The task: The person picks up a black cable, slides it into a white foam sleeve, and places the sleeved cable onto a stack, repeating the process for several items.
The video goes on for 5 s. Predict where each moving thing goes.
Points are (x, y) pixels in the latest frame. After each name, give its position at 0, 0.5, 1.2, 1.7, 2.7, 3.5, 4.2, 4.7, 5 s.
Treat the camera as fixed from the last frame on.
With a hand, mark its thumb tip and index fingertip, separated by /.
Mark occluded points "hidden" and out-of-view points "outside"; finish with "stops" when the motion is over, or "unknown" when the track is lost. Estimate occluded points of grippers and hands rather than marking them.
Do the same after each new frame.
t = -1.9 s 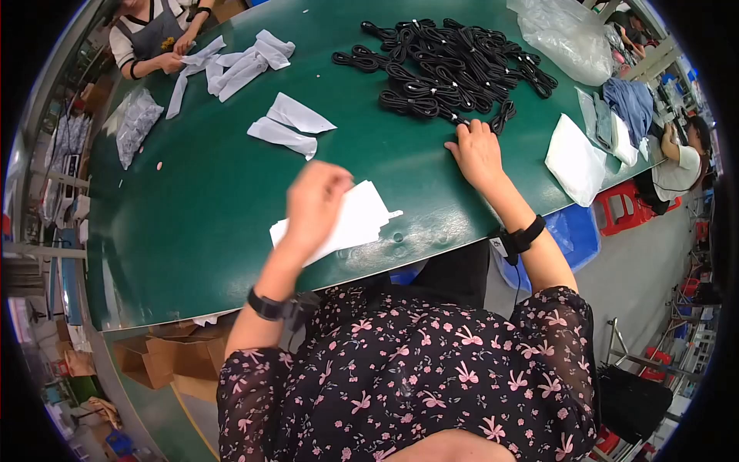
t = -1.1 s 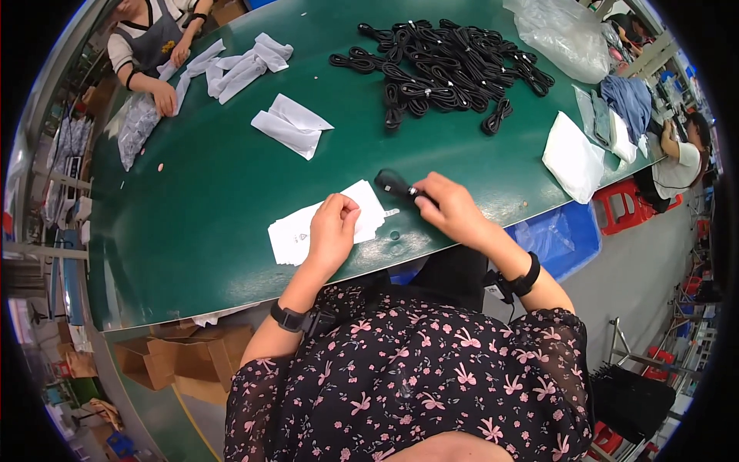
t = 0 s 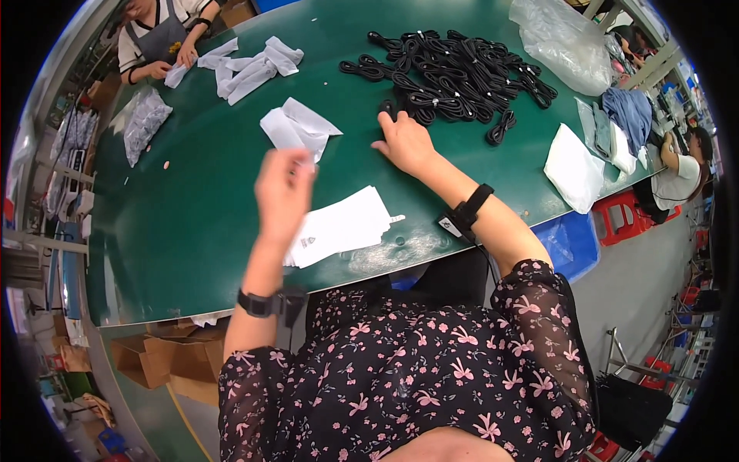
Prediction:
coiled black cable: (389, 112) (401, 188) (396, 219) (378, 219) (355, 183) hidden hidden hidden hidden
coiled black cable: hidden hidden hidden hidden hidden (451, 112) (400, 214) (397, 205) hidden
white foam sleeve: hidden (312, 231) (337, 211) (360, 224) (355, 212) (287, 137) stops
white foam sleeve: hidden hidden hidden hidden hidden hidden (315, 228) (371, 222) (310, 172)
left hand: (311, 168)/(306, 154) (366, 218)/(361, 214) (355, 213)/(352, 210) (361, 212)/(356, 209) (343, 163)/(357, 162) (340, 189)/(330, 171) (363, 217)/(357, 214) (368, 206)/(366, 204) (278, 152)/(287, 146)
right hand: (376, 140)/(383, 122) (418, 197)/(419, 184) (411, 217)/(410, 209) (391, 225)/(388, 210) (375, 199)/(362, 191) (444, 111)/(443, 95) (416, 223)/(412, 205) (400, 207)/(398, 189) (420, 159)/(418, 137)

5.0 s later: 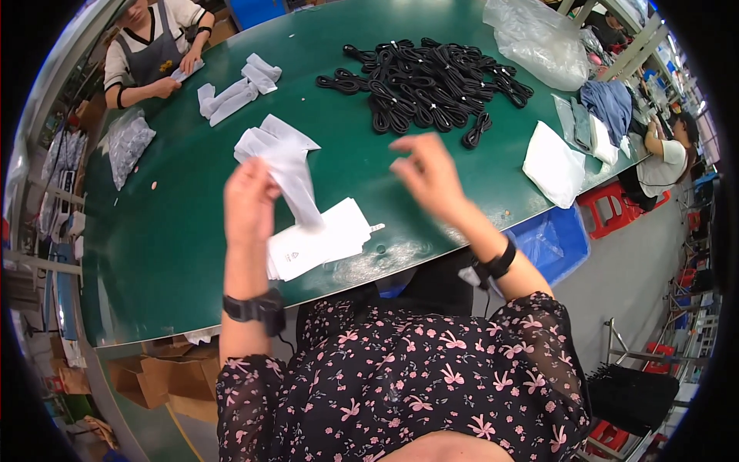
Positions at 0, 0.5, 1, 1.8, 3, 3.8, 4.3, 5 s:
coiled black cable: (476, 131) (450, 157) (383, 220) (361, 208) hidden hidden hidden hidden
coiled black cable: hidden hidden hidden hidden (383, 207) (358, 195) hidden hidden
coiled black cable: hidden hidden hidden hidden (403, 142) (403, 142) (390, 134) (382, 218)
white foam sleeve: (293, 185) (257, 192) stops
white foam sleeve: hidden hidden (300, 240) (340, 222) (260, 173) stops
white foam sleeve: hidden hidden hidden hidden (299, 239) (347, 213) (285, 152) (285, 152)
left hand: (262, 166)/(270, 160) (357, 227)/(352, 221) (349, 227)/(344, 225) (339, 203)/(339, 202) (347, 221)/(343, 221) (329, 192)/(328, 192) (305, 202)/(299, 187) (344, 223)/(342, 223)
right hand: (400, 167)/(397, 145) (464, 160)/(457, 142) (398, 220)/(384, 204) (363, 214)/(356, 192) (406, 209)/(395, 199) (355, 217)/(356, 192) (383, 149)/(388, 136) (393, 227)/(384, 209)

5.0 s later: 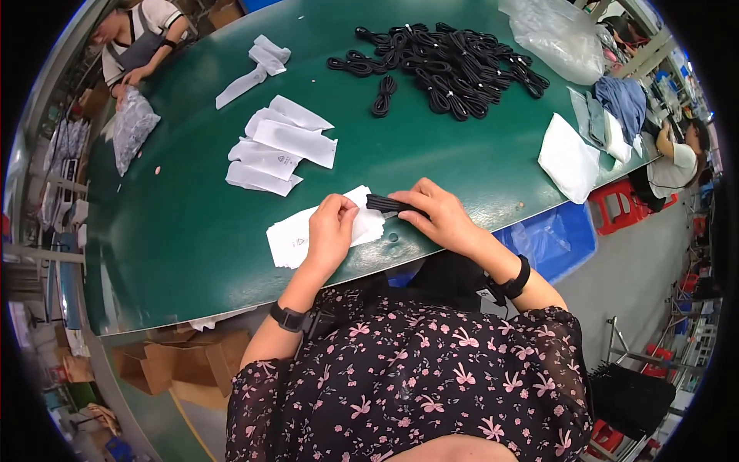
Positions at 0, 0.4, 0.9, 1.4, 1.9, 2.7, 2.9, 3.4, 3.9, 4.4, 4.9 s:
coiled black cable: (394, 204) (399, 227) (380, 194) hidden hidden hidden hidden hidden hidden hidden hidden
coiled black cable: hidden hidden hidden hidden hidden hidden hidden hidden (431, 80) (396, 200) (401, 228)
coiled black cable: (383, 96) (383, 96) (383, 96) (384, 95) (380, 97) (325, 141) stops
pile of black cables: (453, 69) (453, 69) (453, 69) (453, 69) (453, 69) (453, 69) (453, 69) (443, 70) (394, 105) (395, 95) (395, 95)
white foam sleeve: (301, 113) (301, 113) (301, 113) (301, 113) (301, 113) (284, 81) hidden hidden hidden hidden hidden
white foam sleeve: (261, 179) (261, 179) (261, 179) (261, 179) (261, 179) (270, 120) (260, 94) (257, 86) stops
white foam sleeve: (296, 142) (296, 142) (296, 142) (296, 142) (296, 142) (269, 85) hidden hidden hidden hidden hidden
white foam sleeve: (307, 229) (326, 211) (358, 206) (279, 160) (265, 129) (262, 103) hidden hidden hidden hidden hidden
white foam sleeve: hidden hidden hidden hidden hidden hidden hidden hidden (306, 229) (305, 229) (339, 213)
left hand: (354, 209)/(351, 209) (372, 219)/(371, 217) (355, 182)/(352, 182) (245, 122)/(251, 123) (235, 96)/(239, 105) (289, 142)/(286, 104) (277, 112)/(266, 82) (287, 139)/(279, 113) (365, 231)/(357, 216) (355, 218)/(351, 215) (365, 220)/(364, 216)
right hand: (405, 214)/(395, 196) (395, 217)/(390, 210) (382, 201)/(384, 177) (380, 117)/(385, 101) (374, 116)/(385, 101) (299, 118)/(295, 91) (327, 82)/(325, 54) (446, 63)/(457, 54) (422, 89)/(433, 75) (405, 210)/(401, 187) (399, 227)/(395, 218)

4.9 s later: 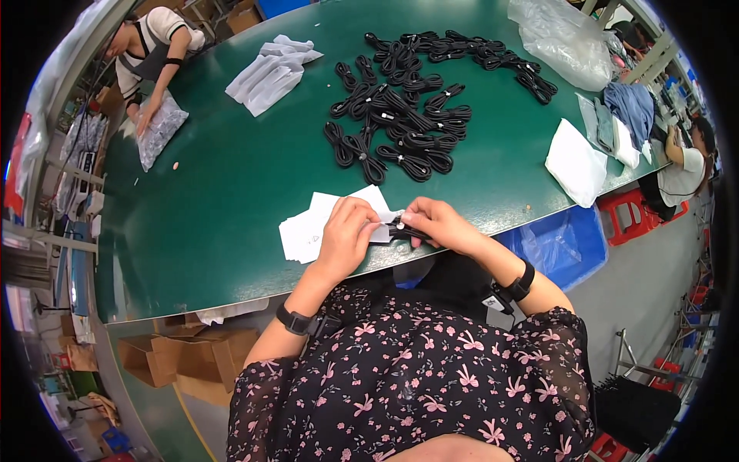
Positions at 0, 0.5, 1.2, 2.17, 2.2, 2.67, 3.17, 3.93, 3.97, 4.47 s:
coiled black cable: hidden hidden (405, 168) (416, 223) (411, 221) hidden hidden hidden hidden hidden
coiled black cable: hidden hidden hidden (401, 165) (401, 165) (403, 161) (405, 157) (402, 206) (402, 209) (410, 229)
white foam sleeve: (346, 215) (343, 174) (270, 142) stops
white foam sleeve: hidden hidden (337, 229) (337, 208) (339, 217) (369, 215) (267, 170) (245, 168) stops
white foam sleeve: hidden hidden hidden hidden hidden hidden hidden (318, 231) (318, 230) (334, 208)
left hand: (372, 222)/(370, 218) (328, 159)/(325, 158) (388, 223)/(384, 216) (386, 228)/(383, 225) (385, 224)/(381, 221) (372, 179)/(373, 178) (260, 145)/(253, 141) (368, 220)/(364, 214) (368, 220)/(364, 215) (376, 223)/(373, 219)
right hand: (405, 230)/(401, 222) (381, 168)/(387, 151) (407, 172)/(398, 154) (404, 231)/(404, 221) (401, 227)/(402, 216) (390, 200)/(390, 184) (416, 164)/(417, 151) (427, 219)/(420, 204) (427, 220)/(419, 204) (412, 232)/(407, 219)

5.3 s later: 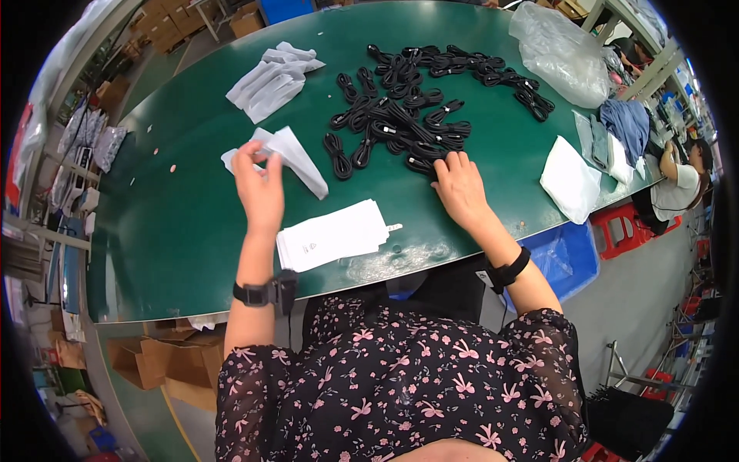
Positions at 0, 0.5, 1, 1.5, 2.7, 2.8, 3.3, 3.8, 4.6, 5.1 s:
coiled black cable: (427, 167) (407, 207) (399, 233) (377, 210) hidden hidden hidden hidden hidden hidden
coiled black cable: (337, 156) (337, 156) (337, 156) (337, 156) (347, 142) (348, 146) (321, 156) (345, 133) (392, 111) (399, 178)
white foam sleeve: hidden (315, 239) (330, 224) (363, 224) (282, 167) (285, 160) (336, 197) (338, 199) (323, 199) (262, 176)
left hand: (286, 157)/(281, 151) (368, 226)/(363, 223) (369, 230)/(365, 227) (360, 205)/(359, 206) (273, 135)/(281, 134) (276, 133)/(285, 131) (308, 136)/(324, 135) (316, 167)/(356, 179) (301, 172)/(342, 198) (340, 208)/(333, 193)
right hand: (438, 182)/(437, 167) (414, 222)/(417, 204) (405, 238)/(401, 224) (386, 219)/(385, 197) (351, 164)/(351, 146) (356, 158)/(359, 138) (323, 171)/(326, 150) (338, 154)/(356, 158) (360, 152)/(365, 147) (399, 185)/(398, 174)

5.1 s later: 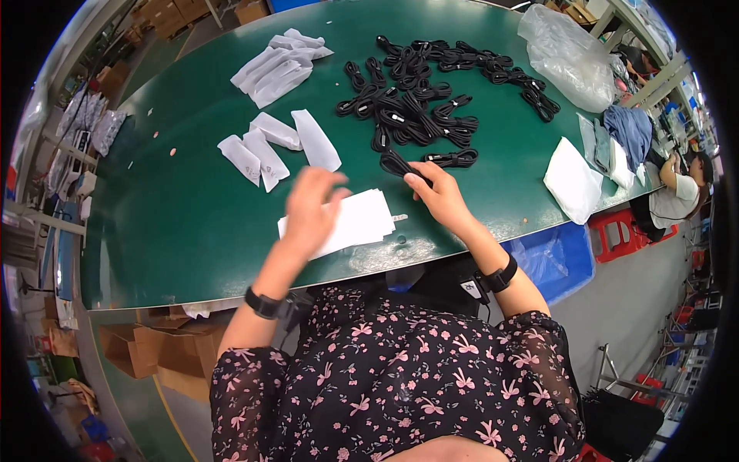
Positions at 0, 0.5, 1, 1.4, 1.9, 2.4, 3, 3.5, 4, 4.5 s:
coiled black cable: (405, 169) (408, 210) (413, 235) (401, 211) (403, 205) (405, 201) hidden hidden hidden hidden
coiled black cable: (450, 158) (450, 158) (450, 158) (450, 158) (450, 158) (450, 158) (448, 159) (411, 191) (405, 235) (391, 209)
white foam sleeve: (344, 222) (318, 226) (342, 213) (367, 207) (371, 217) (377, 210) (299, 153) (296, 167) stops
white foam sleeve: hidden hidden hidden hidden hidden hidden (336, 222) (318, 228) (342, 212) (369, 227)
left hand: (345, 197)/(339, 181) (369, 216)/(365, 212) (379, 227)/(378, 224) (367, 205)/(362, 199) (372, 210)/(367, 206) (380, 201)/(376, 198) (269, 148)/(261, 142) (369, 220)/(366, 216) (376, 222)/(373, 221) (369, 196)/(370, 194)
right hand: (405, 176)/(404, 165) (414, 220)/(411, 199) (404, 235)/(400, 226) (402, 214)/(402, 199) (409, 194)/(407, 192) (400, 214)/(403, 194) (458, 159)/(461, 142) (426, 204)/(429, 193) (410, 233)/(412, 230) (385, 214)/(392, 192)

